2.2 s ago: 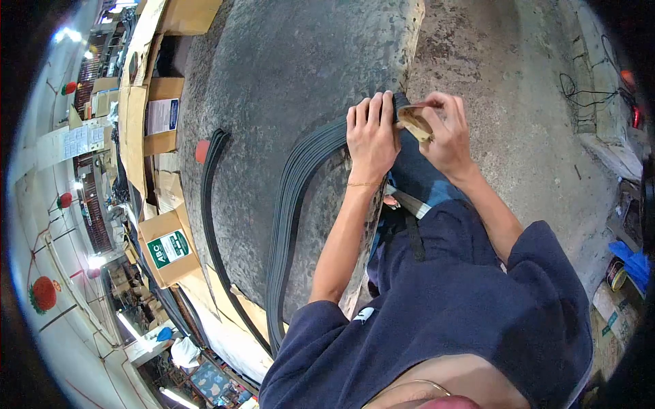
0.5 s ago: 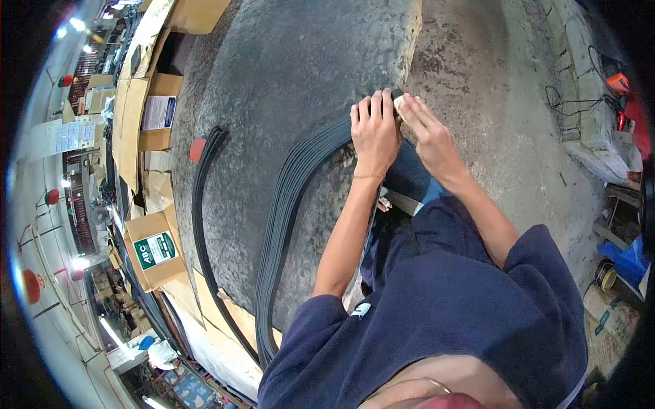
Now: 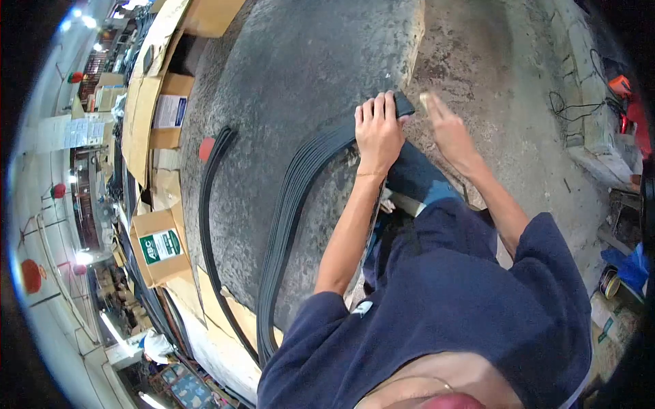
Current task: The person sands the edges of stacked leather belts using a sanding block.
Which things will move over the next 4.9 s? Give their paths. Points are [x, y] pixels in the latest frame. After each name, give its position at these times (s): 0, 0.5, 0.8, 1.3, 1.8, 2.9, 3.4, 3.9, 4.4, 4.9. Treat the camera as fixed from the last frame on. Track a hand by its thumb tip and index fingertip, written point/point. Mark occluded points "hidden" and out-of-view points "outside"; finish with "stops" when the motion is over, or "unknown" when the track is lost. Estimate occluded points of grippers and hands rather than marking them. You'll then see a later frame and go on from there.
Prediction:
pale yellow sanding block: [425, 101] [419, 110] [397, 94] [397, 99] [406, 94] [408, 99] [400, 98] [408, 89] [395, 98] [400, 104]
right hand: [436, 123]/[428, 96] [427, 121]/[416, 93] [410, 117]/[403, 90] [412, 119]/[401, 89] [416, 115]/[407, 89] [415, 113]/[406, 85] [408, 121]/[399, 94] [418, 109]/[406, 81] [414, 118]/[395, 96] [417, 120]/[405, 95]

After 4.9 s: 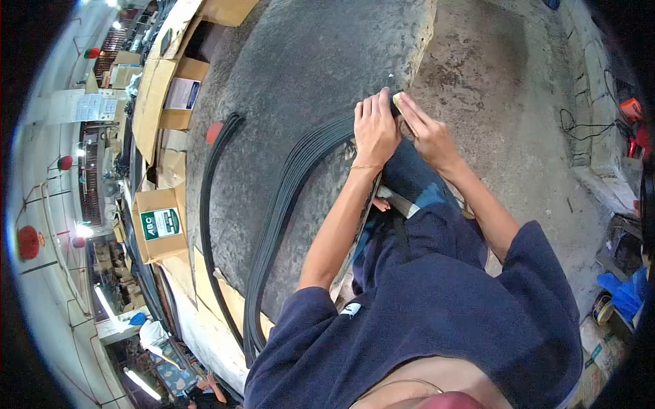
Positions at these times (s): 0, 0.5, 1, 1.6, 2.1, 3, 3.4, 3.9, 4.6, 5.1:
pale yellow sanding block: [398, 102] [413, 108] [410, 99] [448, 126] [370, 67] [377, 70] [377, 70] [377, 70] [360, 78] [401, 113]
thick stack of black leather belts: [288, 183] [289, 189] [295, 173] [299, 160] [301, 161] [312, 153] [311, 154] [309, 154] [301, 159] [310, 157]
left hand: [399, 116]/[384, 89] [405, 117]/[387, 90] [404, 113]/[388, 87] [404, 115]/[390, 86] [402, 116]/[385, 88] [407, 127]/[397, 97] [405, 132]/[395, 99] [405, 131]/[394, 98] [397, 132]/[389, 99] [406, 136]/[400, 110]
right hand: [415, 120]/[404, 94] [420, 125]/[412, 98] [425, 124]/[409, 98] [452, 132]/[444, 114] [388, 80]/[380, 66] [419, 114]/[407, 111] [416, 114]/[410, 113] [417, 118]/[408, 114] [379, 86]/[360, 76] [407, 129]/[409, 100]

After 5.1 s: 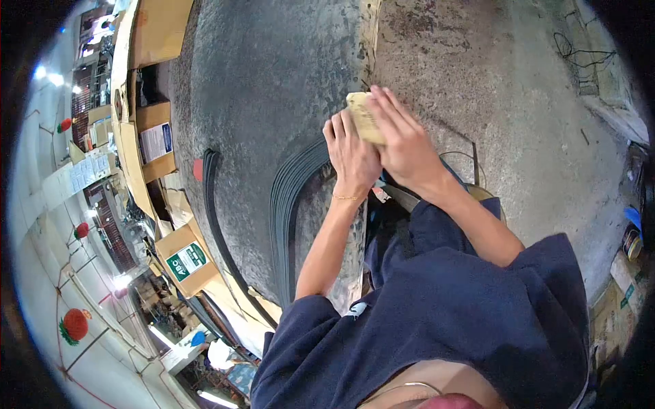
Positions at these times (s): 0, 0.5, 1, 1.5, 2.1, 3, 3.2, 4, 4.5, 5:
pale yellow sanding block: [365, 117] [393, 101] [365, 100] [370, 96] [376, 91] [364, 92] [362, 91] [356, 96] [367, 95] [424, 103]
left hand: [382, 134]/[366, 107] [378, 134]/[357, 104] [378, 128]/[356, 101] [379, 130]/[353, 97] [378, 125]/[349, 92] [363, 119]/[328, 89] [358, 122]/[327, 94] [356, 115]/[326, 87] [359, 121]/[330, 92] [360, 114]/[327, 87]
right hand: [378, 133]/[371, 98] [396, 120]/[386, 98] [384, 121]/[375, 100] [410, 113]/[410, 80] [378, 117]/[375, 96] [372, 115]/[369, 89] [369, 121]/[366, 96] [373, 117]/[352, 96] [371, 118]/[349, 98] [427, 110]/[407, 91]

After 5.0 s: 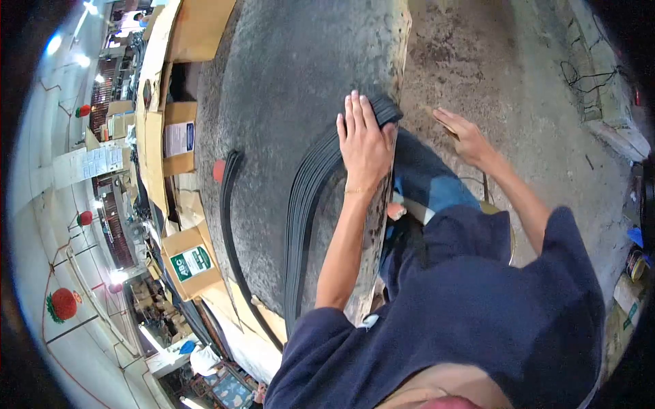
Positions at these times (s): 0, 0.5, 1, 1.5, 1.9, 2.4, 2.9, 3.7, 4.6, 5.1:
pale yellow sanding block: [442, 122] [389, 120] [392, 111] [404, 117] [404, 103] [405, 107] [406, 101] [387, 106] [420, 118] [421, 120]
left hand: [387, 124]/[361, 97] [385, 128]/[361, 97] [386, 126]/[360, 96] [387, 126]/[362, 97] [387, 122]/[360, 96] [377, 108]/[359, 92] [375, 106]/[362, 101] [374, 106]/[360, 101] [381, 116]/[369, 107] [381, 116]/[369, 108]
right hand: [445, 128]/[428, 110] [397, 132]/[372, 109] [387, 130]/[387, 94] [397, 134]/[401, 97] [407, 123]/[395, 110] [402, 118]/[399, 102] [421, 119]/[404, 94] [413, 135]/[392, 111] [431, 132]/[411, 108] [429, 133]/[413, 109]

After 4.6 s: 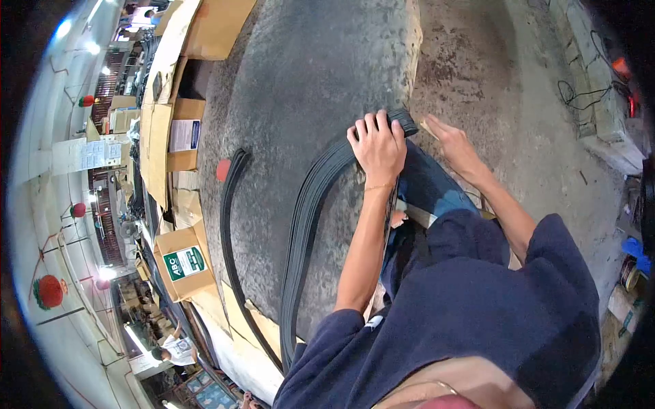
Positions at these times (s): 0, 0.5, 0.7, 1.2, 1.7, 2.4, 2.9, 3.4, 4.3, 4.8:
pale yellow sanding block: [428, 127] [428, 129] [399, 115] [419, 122] [438, 148] [451, 149] [432, 95] [412, 90] [413, 69] [376, 52]
thick stack of black leather belts: [310, 199] [308, 201] [310, 202] [307, 204] [307, 207] [320, 179] [318, 181] [317, 185] [312, 195] [313, 192]
left hand: [394, 121]/[383, 113] [394, 121]/[382, 113] [394, 122]/[383, 113] [393, 122]/[384, 112] [413, 133]/[393, 105] [408, 116]/[373, 93] stops
right hand: [438, 140]/[420, 117] [435, 141]/[421, 118] [425, 138]/[404, 112] [432, 136]/[421, 112] [444, 149]/[431, 130] [457, 147]/[447, 129] [415, 115]/[402, 91] [400, 116]/[387, 89] [409, 99]/[388, 79] [374, 75]/[358, 62]

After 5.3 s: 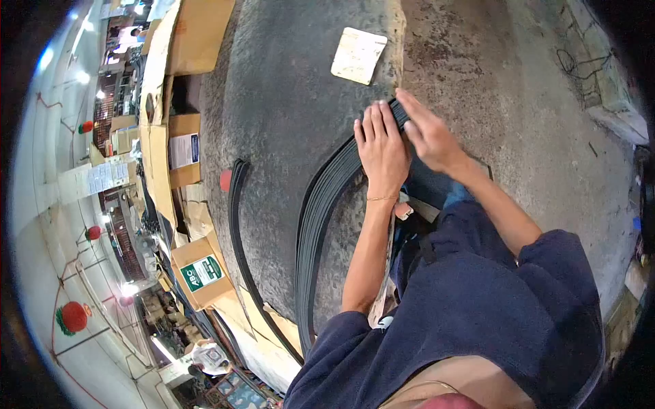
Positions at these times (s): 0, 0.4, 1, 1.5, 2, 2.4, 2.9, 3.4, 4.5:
thick stack of black leather belts: [317, 200] [323, 196] [324, 185] stops
left hand: [402, 132]/[386, 103] [404, 132]/[382, 101] [402, 141]/[380, 110] [399, 139]/[382, 107] [380, 114]/[378, 110] [380, 112]/[378, 112] [392, 119]/[383, 110] [394, 138]/[382, 106] [394, 138]/[382, 105]
right hand: [410, 122]/[402, 94] [415, 129]/[414, 102] [405, 141]/[404, 111] [410, 135]/[409, 107] [410, 123]/[406, 108] [409, 122]/[407, 107] [409, 123]/[409, 106] [404, 131]/[406, 107] [408, 127]/[411, 112]

